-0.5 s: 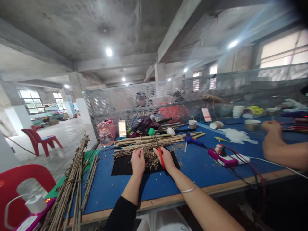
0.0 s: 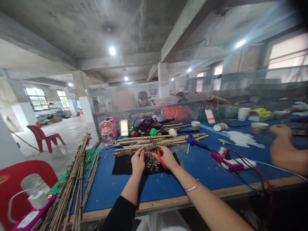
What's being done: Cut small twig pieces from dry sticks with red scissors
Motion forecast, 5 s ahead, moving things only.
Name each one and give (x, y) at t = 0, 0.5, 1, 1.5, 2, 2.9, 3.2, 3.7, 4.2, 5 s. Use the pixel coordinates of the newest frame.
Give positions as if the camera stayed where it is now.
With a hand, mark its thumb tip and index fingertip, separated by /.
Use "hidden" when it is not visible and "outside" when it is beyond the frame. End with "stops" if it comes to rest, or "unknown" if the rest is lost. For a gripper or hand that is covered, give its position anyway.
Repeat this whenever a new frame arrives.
red-handled scissors: (158, 153) (155, 158) stops
short dry twig: (143, 149) (145, 151) (147, 154) stops
left hand: (144, 151)/(145, 148) (146, 151)/(146, 151) (147, 153)/(149, 152) (147, 154)/(149, 152) (147, 156)/(149, 155) (146, 155)/(148, 154) (146, 155)/(149, 155) (147, 156)/(150, 156) (147, 154)/(150, 156) (145, 154)/(147, 151)
right hand: (154, 154)/(158, 154) (151, 160)/(154, 153) (152, 162)/(154, 154) (151, 165)/(154, 156) (151, 165)/(155, 158) (150, 166)/(156, 162) (151, 165)/(157, 162) (151, 165)/(157, 160) (151, 164)/(155, 158) (152, 163)/(156, 156)

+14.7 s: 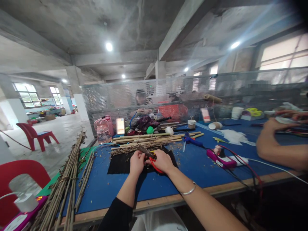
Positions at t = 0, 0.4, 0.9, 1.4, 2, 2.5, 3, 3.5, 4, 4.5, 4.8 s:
red-handled scissors: (151, 158) (153, 151) (152, 156) stops
right hand: (147, 161)/(153, 157) (145, 153)/(153, 158) (147, 159)/(152, 153) (147, 162)/(152, 155) stops

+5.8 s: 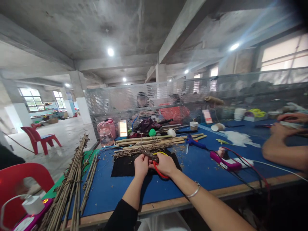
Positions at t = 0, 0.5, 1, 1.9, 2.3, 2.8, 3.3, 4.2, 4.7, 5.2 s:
red-handled scissors: (154, 160) (154, 160) (155, 160) (155, 156) (158, 144) (161, 141) (170, 130) (163, 141) (164, 137) (160, 149)
short dry twig: (148, 158) (147, 157) (147, 157) (141, 156) (142, 154) (142, 153) (168, 163) (173, 165) (177, 192) (145, 146)
left hand: (148, 156)/(151, 158) (148, 156)/(151, 158) (147, 156)/(150, 160) (142, 154)/(142, 154) (143, 154)/(144, 153) (144, 153)/(145, 156) (170, 167)/(167, 172) (172, 169)/(172, 165) (178, 190)/(180, 195) (145, 147)/(147, 146)
right hand: (150, 165)/(156, 160) (151, 165)/(157, 161) (151, 165)/(157, 161) (153, 158)/(159, 155) (159, 142)/(158, 142) (155, 140)/(158, 146) (163, 129)/(163, 131) (157, 137)/(159, 140) (158, 134)/(161, 137) (155, 150)/(158, 150)

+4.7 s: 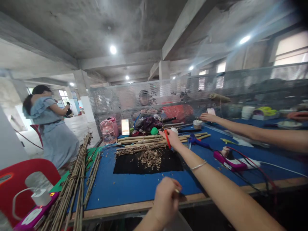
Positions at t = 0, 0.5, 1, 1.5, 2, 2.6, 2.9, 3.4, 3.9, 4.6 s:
red-handled scissors: (166, 135) (161, 147) (158, 156) stops
short dry twig: (177, 191) (146, 145) (148, 150) (147, 154) stops
left hand: (178, 189)/(181, 194) (147, 145)/(149, 144) (149, 150)/(151, 150) (150, 152)/(151, 155) (150, 152)/(151, 156) (149, 150)/(149, 153) (151, 152)/(149, 154) (149, 152)/(148, 155) (150, 153)/(148, 156) (148, 152)/(146, 152)
right hand: (159, 132)/(163, 135) (157, 148)/(159, 149) (153, 159)/(155, 152) (152, 164)/(155, 152) (151, 162)/(157, 158) (151, 162)/(157, 156) (151, 162)/(157, 156) (151, 163)/(158, 158) (151, 162)/(158, 158) (152, 160)/(158, 156)

